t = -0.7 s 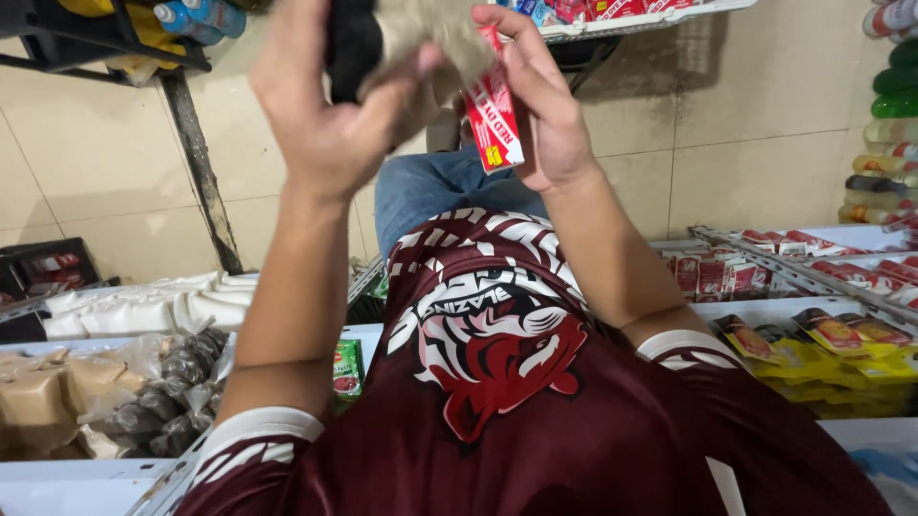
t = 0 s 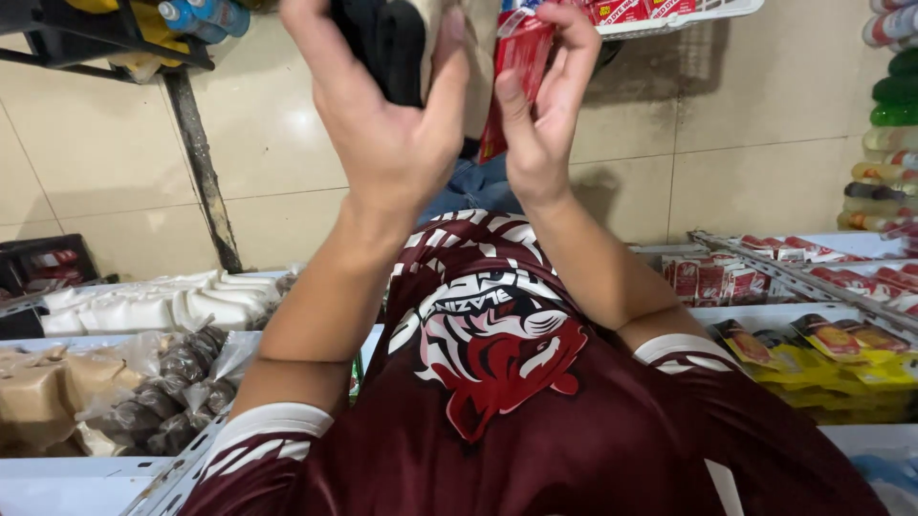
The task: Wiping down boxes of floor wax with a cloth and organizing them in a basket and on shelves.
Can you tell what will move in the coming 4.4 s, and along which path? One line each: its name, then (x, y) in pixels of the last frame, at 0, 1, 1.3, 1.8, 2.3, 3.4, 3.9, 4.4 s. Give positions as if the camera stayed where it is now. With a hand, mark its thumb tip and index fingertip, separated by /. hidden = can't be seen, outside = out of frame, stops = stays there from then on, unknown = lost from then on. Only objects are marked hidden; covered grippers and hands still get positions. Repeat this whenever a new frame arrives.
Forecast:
red floor wax box: (516, 75) (528, 64) (508, 72) (483, 82) (482, 114) (508, 53) (490, 16) (469, 21)
beige and black cloth: (409, 57) (444, 115) (419, 105) (415, 34) (448, 35) (436, 176) (440, 145) (394, 126)
left hand: (450, 52)/outside (460, 119)/(396, 69) (445, 111)/(369, 49) outside (466, 39)/outside (470, 149)/(463, 22) (442, 93)/(414, 2) (385, 56)/outside
right hand: (501, 75)/(545, 10) (567, 28)/outside (529, 54)/(513, 8) (523, 60)/outside (507, 54)/outside (487, 92)/(480, 86) (522, 113)/outside (505, 90)/outside

